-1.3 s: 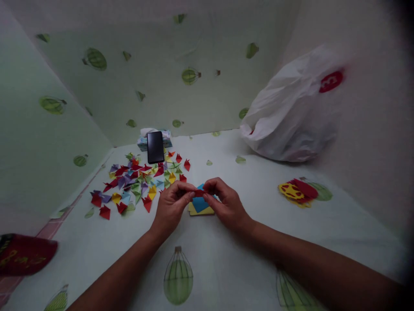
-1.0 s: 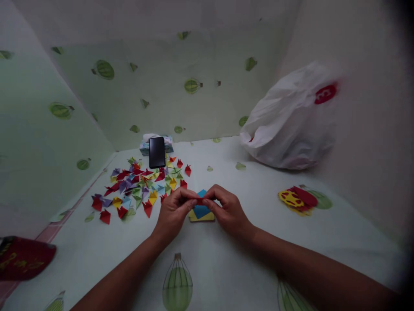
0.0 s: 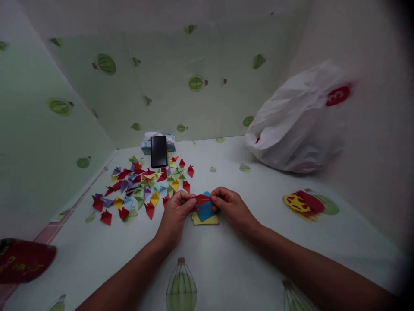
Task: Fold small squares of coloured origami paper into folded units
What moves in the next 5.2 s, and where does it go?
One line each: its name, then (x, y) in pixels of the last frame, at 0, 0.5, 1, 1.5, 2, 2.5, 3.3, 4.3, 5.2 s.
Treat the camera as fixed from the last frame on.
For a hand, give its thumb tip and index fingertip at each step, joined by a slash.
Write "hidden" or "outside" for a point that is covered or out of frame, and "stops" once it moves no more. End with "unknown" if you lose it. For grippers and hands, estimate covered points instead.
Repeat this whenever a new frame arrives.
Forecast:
red origami paper: (202, 200) (206, 200) (206, 207) (205, 206) (206, 209) (206, 203) (203, 205) (204, 212) (204, 215)
left hand: (198, 198)/(194, 199) (202, 202)/(198, 205) (203, 202)/(203, 210) (204, 203)/(203, 210) (205, 204)/(204, 214) (202, 201)/(200, 210) (202, 202)/(203, 207) (204, 202)/(205, 209) (204, 205)/(205, 214)
right hand: (210, 196)/(212, 201) (210, 194)/(212, 202) (207, 198)/(210, 207) (205, 201)/(207, 209) (205, 201)/(211, 209) (208, 198)/(213, 207) (204, 204)/(209, 211) (203, 203)/(209, 210) (206, 208)/(210, 211)

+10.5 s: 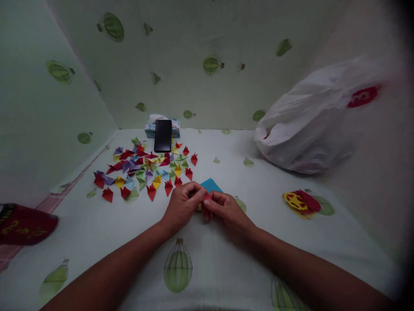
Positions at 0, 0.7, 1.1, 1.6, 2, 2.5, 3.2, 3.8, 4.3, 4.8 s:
red origami paper: (206, 200) (206, 204) (206, 198) (207, 192) (207, 188) (207, 185) (209, 191) stops
right hand: (203, 198)/(208, 210) (206, 197)/(209, 210) (204, 200)/(209, 207) (208, 193)/(212, 196) (212, 188)/(212, 189) (215, 185)/(213, 189) (211, 190)/(213, 193) (211, 191)/(213, 195) (212, 189)/(213, 196) (213, 188)/(213, 193)

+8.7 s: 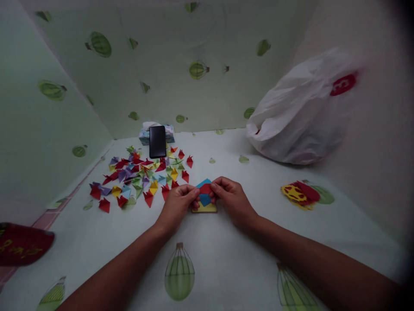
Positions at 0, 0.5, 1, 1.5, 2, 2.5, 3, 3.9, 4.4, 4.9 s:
red origami paper: (205, 189) (206, 191) (203, 192) (205, 196) (205, 198) (206, 196) (205, 198) (205, 199) (205, 200) (205, 203)
right hand: (209, 184)/(211, 190) (208, 186)/(209, 191) (205, 190)/(207, 196) (205, 191)/(208, 195) stops

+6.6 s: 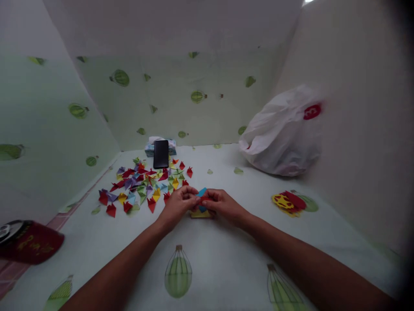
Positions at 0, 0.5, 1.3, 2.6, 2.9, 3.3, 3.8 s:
right hand: (200, 203)/(205, 206) (206, 188)/(208, 196) (209, 187)/(205, 194) (206, 195)/(208, 198) stops

